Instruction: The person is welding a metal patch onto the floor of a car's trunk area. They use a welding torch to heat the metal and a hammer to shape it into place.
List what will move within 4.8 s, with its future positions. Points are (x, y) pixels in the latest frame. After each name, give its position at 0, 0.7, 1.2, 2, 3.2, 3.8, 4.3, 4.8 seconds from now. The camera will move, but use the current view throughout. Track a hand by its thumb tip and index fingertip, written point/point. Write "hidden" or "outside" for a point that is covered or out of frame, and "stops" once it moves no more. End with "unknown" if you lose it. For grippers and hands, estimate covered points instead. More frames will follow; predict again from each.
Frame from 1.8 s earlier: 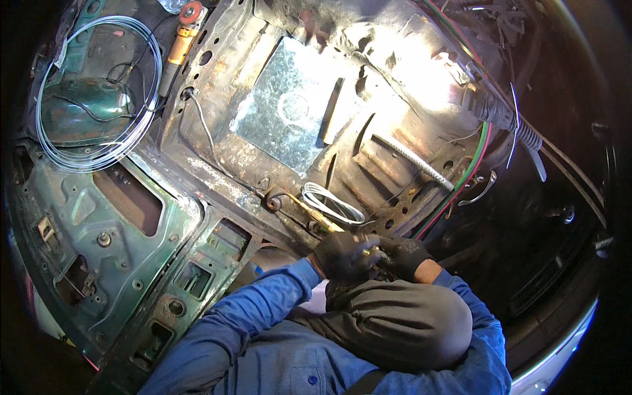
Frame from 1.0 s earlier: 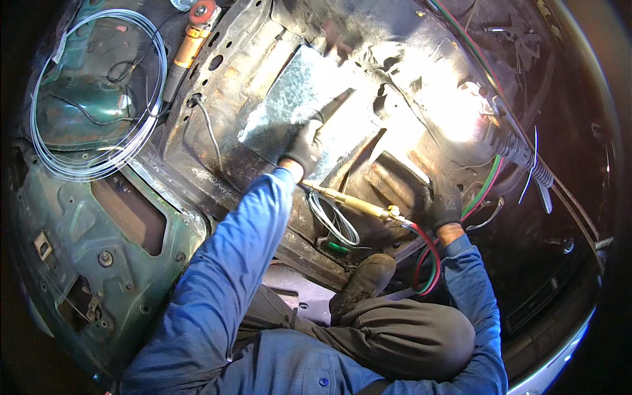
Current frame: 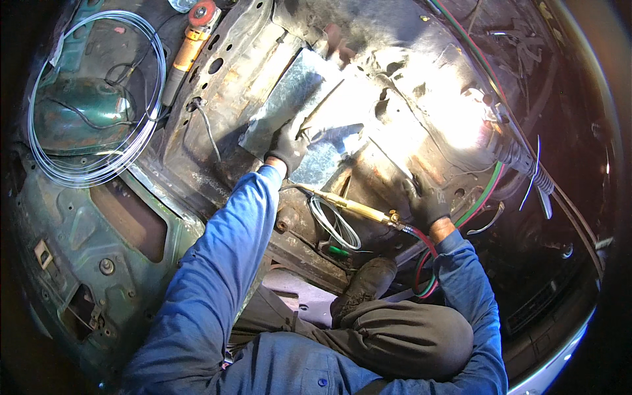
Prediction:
metal-handled hammer: (391, 158) (372, 107) (371, 86) (364, 84) (375, 75) (382, 95) (363, 97) (370, 83)
flat metal chisel: (322, 101) (311, 89) (311, 87) (310, 83) (308, 83) (312, 89) (316, 85) (318, 81)
left hand: (310, 128)/(309, 118) (305, 119)/(300, 110) (301, 115)/(296, 106) (299, 111)/(296, 100) (300, 102)/(296, 106) (304, 117)/(301, 102) (308, 103)/(305, 93) (310, 108)/(305, 100)
right hand: (406, 183)/(411, 174) (384, 147)/(378, 129) (385, 133)/(382, 106) (378, 121)/(376, 94) (386, 112)/(385, 109) (390, 135)/(393, 121) (380, 124)/(387, 104) (379, 112)/(380, 111)

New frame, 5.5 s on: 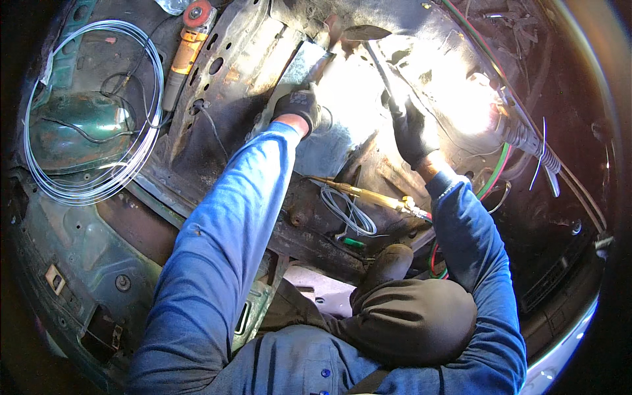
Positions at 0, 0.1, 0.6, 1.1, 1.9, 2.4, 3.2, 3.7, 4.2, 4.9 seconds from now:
metal-handled hammer: (384, 74) (380, 87) (375, 80) (378, 105) (377, 87) (371, 90) (419, 155) (424, 166) (428, 177) (428, 177)
flat metal chisel: (319, 73) (325, 73) (314, 78) (319, 76) (327, 82) (324, 88) (293, 157) (279, 127) stops
left hand: (317, 102)/(309, 91) (321, 100)/(312, 92) (306, 110)/(303, 96) (310, 111)/(301, 95) (314, 106)/(305, 87) (317, 108)/(306, 95) (272, 169)/(280, 139) (298, 167)/(290, 164) (298, 168)/(291, 166) (300, 176)/(294, 172)
right hand: (393, 103)/(390, 103) (393, 110)/(395, 109) (392, 120)/(390, 98) (387, 139)/(382, 121) (387, 128)/(379, 104) (378, 129)/(371, 105) (425, 161)/(429, 153) (325, 89)/(332, 57) (325, 88)/(331, 60) (363, 174)/(364, 161)

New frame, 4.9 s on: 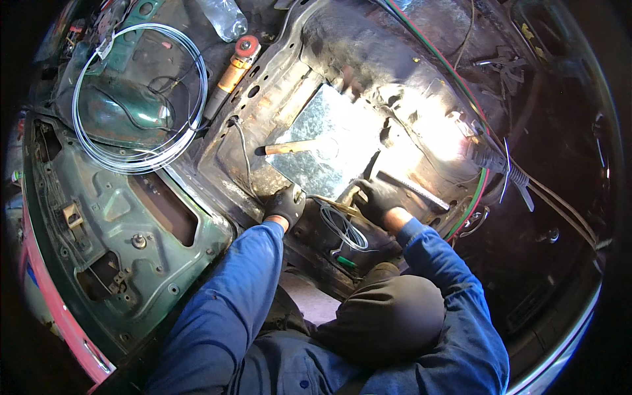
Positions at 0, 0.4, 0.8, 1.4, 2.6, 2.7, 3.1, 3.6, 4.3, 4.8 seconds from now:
brass welding torch: (354, 210) (365, 214) (373, 217) (394, 224) (398, 173) (393, 173) (377, 176) (364, 172) (374, 169) (370, 169)
green lighter: (346, 262) (346, 262) (346, 262) hidden (321, 153) (299, 134) (272, 126) (262, 120) (248, 107) (253, 103)
left hand: (303, 196)/(298, 193) (315, 204)/(310, 202) (324, 228)/(321, 220) (353, 262)/(352, 262) (317, 148)/(327, 157) (297, 132)/(308, 137) (252, 113)/(278, 108) (244, 104)/(268, 113) (234, 90)/(259, 97) (238, 88)/(266, 90)
right hand: (357, 196)/(358, 186) (385, 228)/(387, 210) (396, 236)/(401, 223) (436, 280)/(432, 264) (443, 249)/(450, 220) (435, 250)/(438, 219) (428, 253)/(430, 221) (415, 250)/(418, 213) (423, 243)/(423, 201) (424, 243)/(424, 200)

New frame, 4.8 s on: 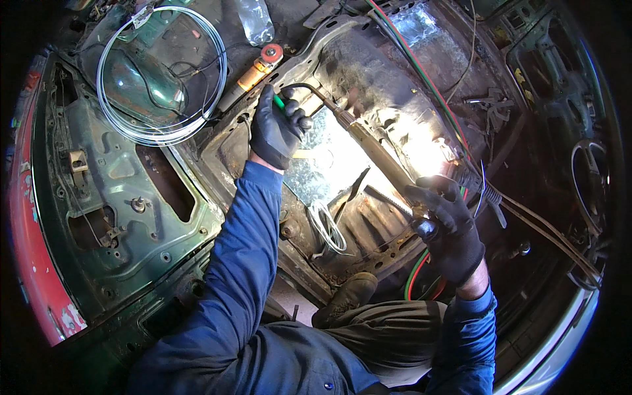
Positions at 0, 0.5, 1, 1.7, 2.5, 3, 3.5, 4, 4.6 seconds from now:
brass welding torch: (377, 153) (382, 141) (390, 136) (411, 152) (420, 151) stops
green lighter: (278, 101) (377, 162) (390, 171) (403, 187) hidden hidden hidden hidden hidden
left hand: (267, 86)/(290, 93) (403, 168)/(402, 163) (418, 172)/(415, 165) (430, 190)/(426, 179) (447, 250)/(456, 204) (446, 247)/(460, 206) (445, 249)/(460, 205) (444, 246)/(454, 208) (443, 245)/(453, 206)
right hand: (412, 222)/(411, 191) (417, 223)/(419, 189) (431, 225)/(437, 182) (458, 225)/(461, 201) (475, 204)/(461, 206) (475, 205)/(462, 203) (474, 209)/(464, 202) (472, 209)/(462, 199) (468, 210)/(459, 200)

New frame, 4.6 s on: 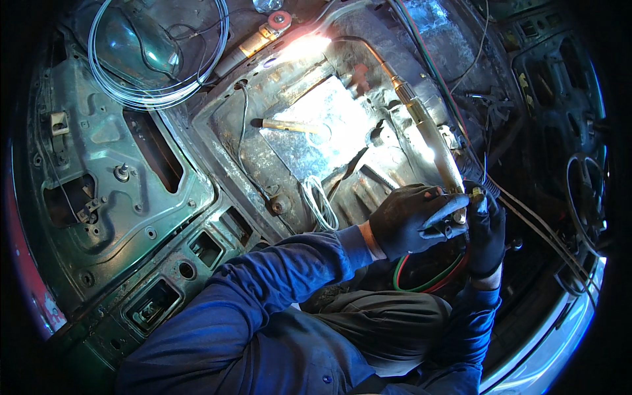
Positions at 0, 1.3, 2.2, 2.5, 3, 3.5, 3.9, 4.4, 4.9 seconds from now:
brass welding torch: (432, 136) (441, 136) (446, 134) (470, 123) (489, 125) (467, 123) (449, 123) (449, 129) (456, 135)
small bundle of filler wire: (320, 202) (311, 188) (313, 165) (338, 125) (363, 98) (349, 142) (339, 138) (331, 172) (146, 146)
left hand: (450, 232)/(466, 193) (331, 216)/(333, 203) (317, 179)/(313, 174) (338, 138)/(332, 125) (360, 104)/(357, 87) (347, 152)/(338, 148) (336, 143)/(333, 132) (315, 138)/(326, 154) (139, 93)/(169, 43)
right hand: (477, 200)/(467, 189) (484, 194)/(475, 180) (484, 184)/(472, 177) (509, 186)/(491, 177) (520, 189)/(501, 177) (503, 184)/(489, 174) (490, 177)/(476, 173) stops

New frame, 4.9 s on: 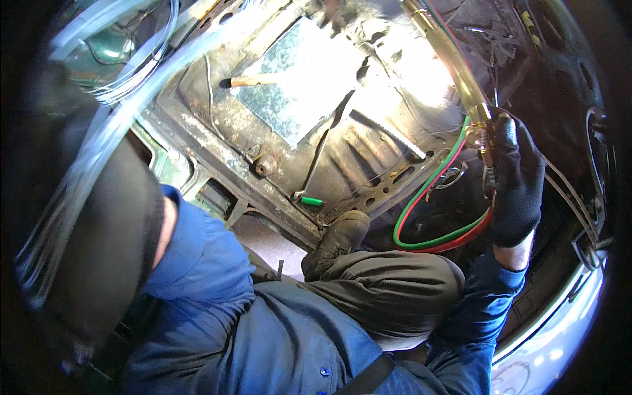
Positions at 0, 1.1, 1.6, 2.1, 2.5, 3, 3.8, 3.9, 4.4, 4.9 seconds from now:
brass welding torch: (455, 64) (493, 97) (434, 87) (374, 152) (363, 152) (349, 149) (375, 168) (370, 169) (348, 145) (339, 131)
small bundle of filler wire: (99, 148) (323, 127) hidden hidden hidden hidden hidden hidden (346, 221) (346, 221)
clear safety glasses: (449, 176) (449, 176) (442, 180) (435, 183) (419, 196) (430, 219) (409, 171) (408, 175) (360, 148) (326, 147)
left hand: (28, 131)/(44, 67) (326, 133)/(314, 120) (347, 115)/(350, 110) (356, 105)/(376, 124) (354, 112)/(369, 125) (352, 112)/(362, 135) (385, 162)/(386, 157) (382, 156)/(383, 153) (334, 99)/(356, 115) (303, 70)/(334, 84)
right hand: (505, 120)/(485, 118) (537, 161)/(519, 136) (495, 161)/(478, 146) (445, 191)/(424, 179) (418, 199)/(428, 192) (454, 234)/(457, 223) (492, 149)/(478, 128) (484, 145)/(472, 123) (430, 195)/(408, 167) (408, 221)/(377, 169)

